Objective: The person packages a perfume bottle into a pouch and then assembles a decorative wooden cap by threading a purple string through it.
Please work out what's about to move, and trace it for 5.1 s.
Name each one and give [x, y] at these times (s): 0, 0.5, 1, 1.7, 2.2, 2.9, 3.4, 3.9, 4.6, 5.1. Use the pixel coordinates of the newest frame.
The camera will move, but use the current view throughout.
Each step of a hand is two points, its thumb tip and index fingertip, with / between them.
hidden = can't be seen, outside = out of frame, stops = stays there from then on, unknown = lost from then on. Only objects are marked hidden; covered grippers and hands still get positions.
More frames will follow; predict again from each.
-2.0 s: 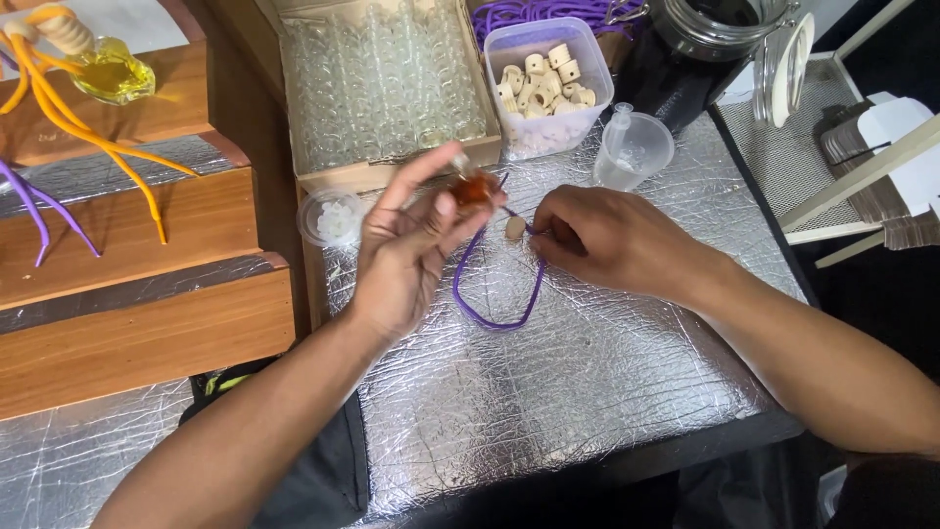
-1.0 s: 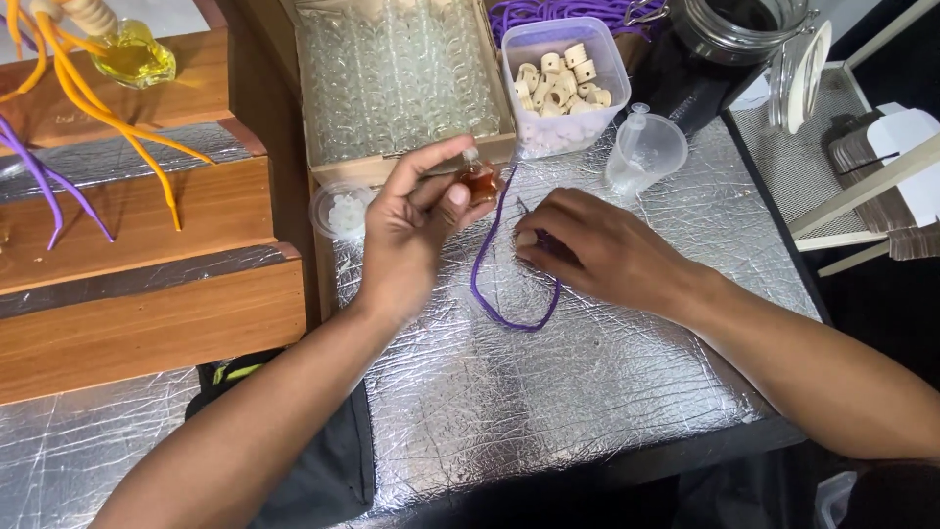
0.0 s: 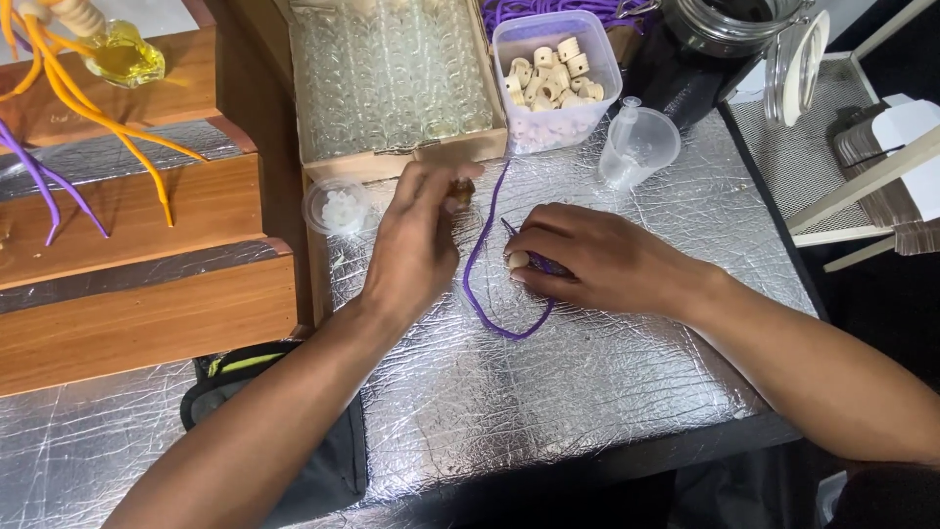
ribbed wooden cap: [517, 260] [516, 260] [528, 230] [508, 219] [483, 196] [503, 219] [501, 219] [506, 218] [518, 228] [524, 238]
purple string: [502, 332] [500, 333] [508, 326] [514, 326] [523, 314] [531, 317] [531, 320] [532, 320] [531, 328] [533, 336]
left hand: [449, 212]/[485, 177] [450, 215]/[484, 187] [494, 234]/[515, 223] [507, 232]/[511, 191] [465, 194]/[484, 176] [487, 211]/[509, 205] [487, 209]/[509, 206] [487, 205]/[509, 207] [514, 241]/[531, 208] [521, 241]/[533, 213]
right hand: [519, 280]/[518, 265] [518, 276]/[519, 264] [523, 244]/[516, 231] [541, 210]/[534, 186] [538, 207]/[533, 183] [543, 212]/[546, 204] [538, 217]/[536, 207] [535, 219]/[536, 209] [533, 218]/[528, 216] [527, 226]/[521, 236]

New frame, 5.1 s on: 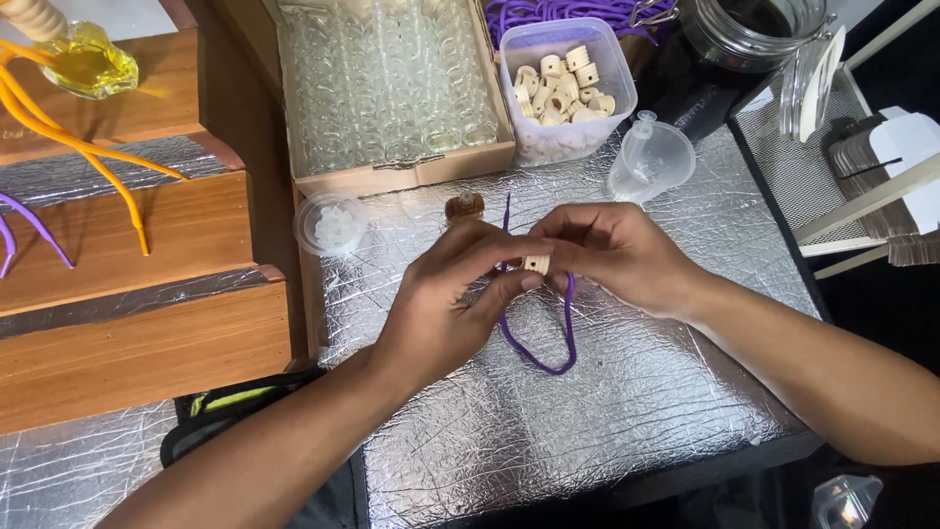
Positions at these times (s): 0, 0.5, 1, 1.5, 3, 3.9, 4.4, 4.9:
ribbed wooden cap: [536, 264] [543, 270] [540, 269] [520, 247] [531, 247] [536, 249] [530, 258] [538, 246]
purple string: [546, 369] [549, 371] [552, 370] [555, 359] [561, 355] [556, 341] [562, 344] [556, 338]
left hand: [535, 269]/[549, 241] [542, 278]/[553, 248] [539, 279]/[548, 248] [513, 254]/[527, 226] [515, 247]/[521, 232] [474, 238]/[483, 236] [488, 239]/[492, 235] [517, 252]/[523, 240]
right hand: [538, 251]/[530, 260] [538, 252]/[530, 263] [537, 249]/[529, 262] [541, 252]/[531, 250] [544, 255]/[532, 217] [543, 259]/[529, 235] [535, 271]/[526, 236] [542, 257]/[531, 228]

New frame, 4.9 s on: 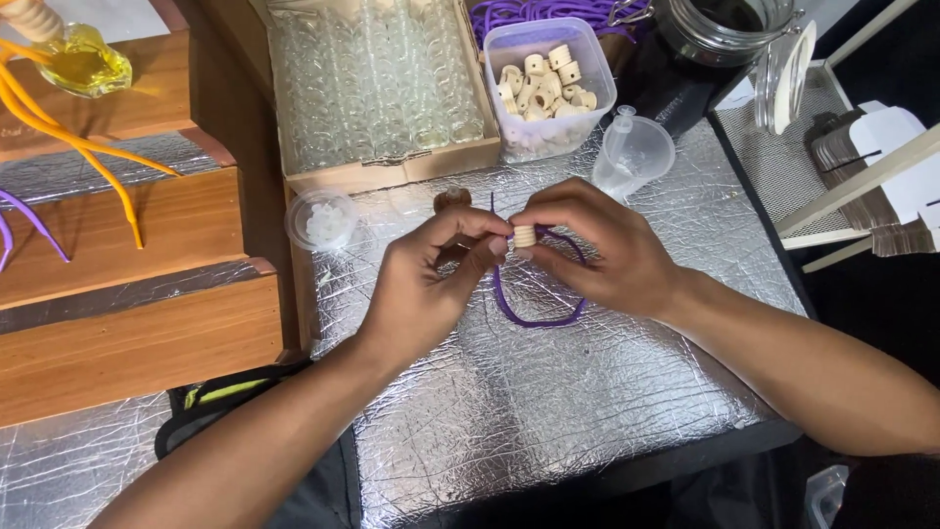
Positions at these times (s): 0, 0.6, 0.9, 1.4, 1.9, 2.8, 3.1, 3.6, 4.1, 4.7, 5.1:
ribbed wooden cap: [523, 235] [546, 208] [548, 203] [519, 230] [519, 233] [533, 226] [515, 241] [484, 208] [439, 166] [468, 189] [511, 238]
purple string: [540, 323] [540, 310] [545, 300] [531, 312] [544, 293] [534, 271] [536, 275] [511, 219] [489, 247] [512, 262] [518, 304]
left hand: [502, 240]/[507, 229] [499, 274]/[523, 208] [500, 282]/[525, 204] [501, 240]/[505, 219] [503, 240]/[508, 221] [508, 262]/[522, 240] [518, 255]/[516, 234] [478, 212]/[479, 195] [427, 169]/[434, 161] [467, 196]/[463, 177] [510, 244]/[508, 222]
right hand: [527, 246]/[515, 218] [549, 215]/[538, 189] [548, 214]/[540, 188] [524, 251]/[515, 225] [532, 237]/[518, 217] [544, 226]/[531, 204] [526, 254]/[517, 227] [531, 245]/[523, 234] [522, 347]/[500, 331] [542, 226]/[526, 214] [514, 256]/[501, 223]

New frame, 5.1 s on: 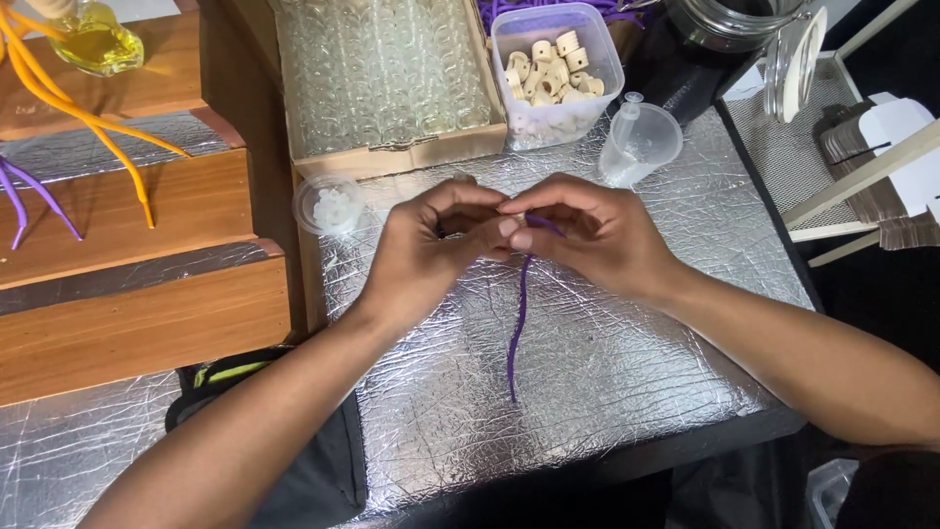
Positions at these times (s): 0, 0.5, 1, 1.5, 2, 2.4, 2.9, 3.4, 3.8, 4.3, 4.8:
ribbed wooden cap: [517, 220] [521, 202] [529, 193] [534, 230] [540, 216] [541, 180] [514, 179] [516, 201] [519, 205] [526, 198] [528, 196]
purple string: [523, 287] [526, 273] [536, 266] [545, 271] [558, 274] [536, 257] [532, 274] [546, 280] [546, 277] [546, 270] [547, 267]
left hand: [516, 226]/[514, 204] [496, 231]/[510, 199] [507, 245]/[521, 196] [491, 195]/[531, 188] [505, 230]/[566, 195] [532, 286]/[555, 280] [554, 328]/[547, 332] [493, 233]/[492, 243] [501, 221]/[510, 197] [502, 227]/[517, 188] [504, 237]/[517, 191]
right hand: [519, 239]/[507, 205] [528, 208]/[517, 188] [532, 201]/[525, 178] [544, 234]/[533, 206] [555, 223]/[540, 203] [554, 188]/[546, 167] [523, 177]/[516, 162] [523, 203]/[511, 193] [528, 210]/[519, 192] [533, 200]/[525, 184] [534, 198]/[527, 183]

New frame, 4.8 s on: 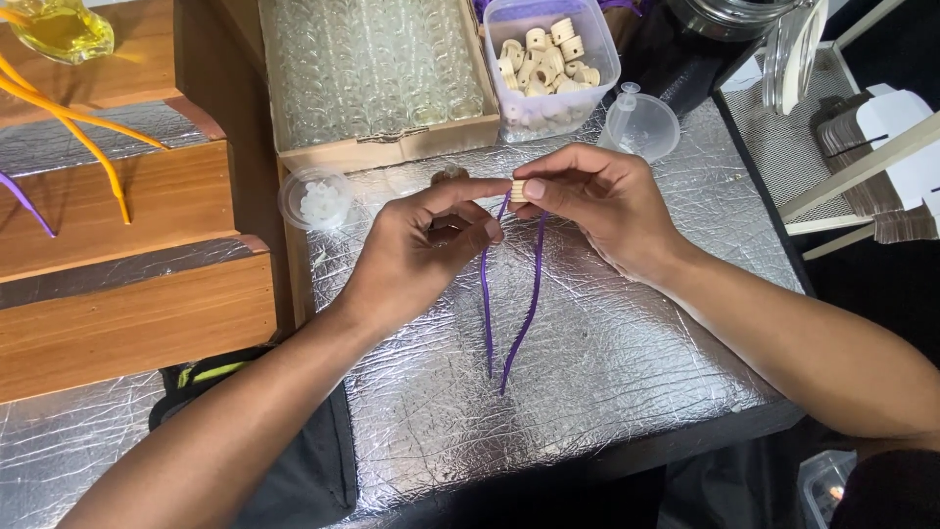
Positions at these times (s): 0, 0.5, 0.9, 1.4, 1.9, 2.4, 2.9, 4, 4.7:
ribbed wooden cap: [520, 191] [514, 198] [514, 226] [484, 184] [434, 138] [478, 163] [510, 207] stops
purple string: [539, 264] [535, 267] [530, 291] [512, 241] [482, 221] [503, 250] [531, 278] [536, 275] [540, 274]
left hand: [495, 234]/[509, 185] [490, 221]/[506, 186] [506, 220]/[525, 204] [473, 178]/[487, 153] [422, 136]/[443, 115] [466, 173]/[472, 148] [499, 216]/[492, 197] [494, 215]/[499, 195] [491, 210]/[500, 197]
right hand: [527, 193]/[519, 177] [524, 204]/[520, 181] [523, 227]/[538, 211] [495, 263]/[475, 267] [498, 309]/[480, 339] [516, 256]/[488, 265] [518, 228]/[504, 192] [520, 203]/[507, 182] [520, 217]/[505, 189]

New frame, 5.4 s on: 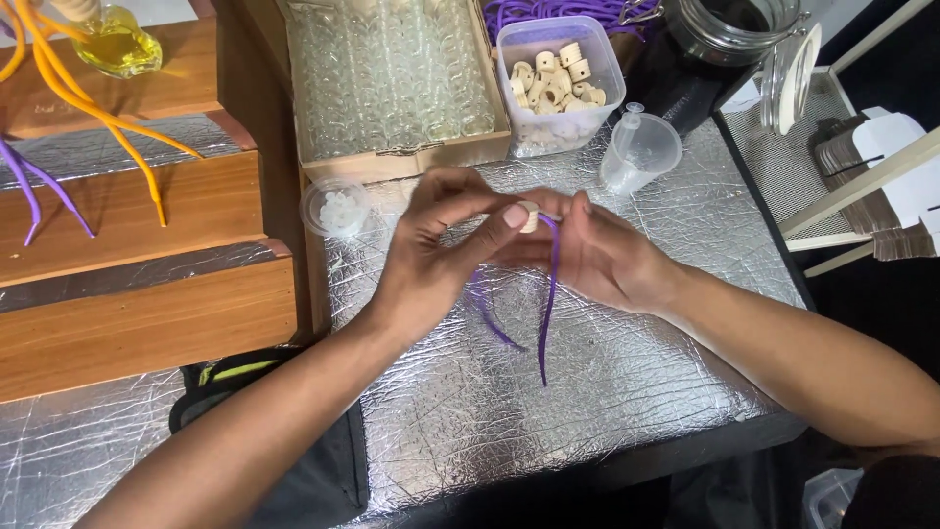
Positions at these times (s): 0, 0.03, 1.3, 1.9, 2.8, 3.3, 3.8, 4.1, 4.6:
ribbed wooden cap: [529, 216] [531, 219] [469, 173] [471, 160] [511, 229] [525, 224] stops
purple string: [554, 272] [553, 275] [508, 227] [496, 243] [528, 285] stops
left hand: [515, 218]/[523, 205] [518, 220]/[527, 208] [460, 167]/[466, 148] [466, 157]/[472, 138] [511, 212]/[512, 202] [509, 224]/[510, 216] [511, 224]/[517, 208] stops
right hand: [580, 196]/[491, 206] [577, 196]/[487, 210] [516, 262]/[499, 302] [500, 318]/[484, 339] [526, 258]/[516, 183] [532, 233]/[524, 205] [539, 224]/[534, 198] [541, 223]/[536, 198] [534, 229]/[531, 202]

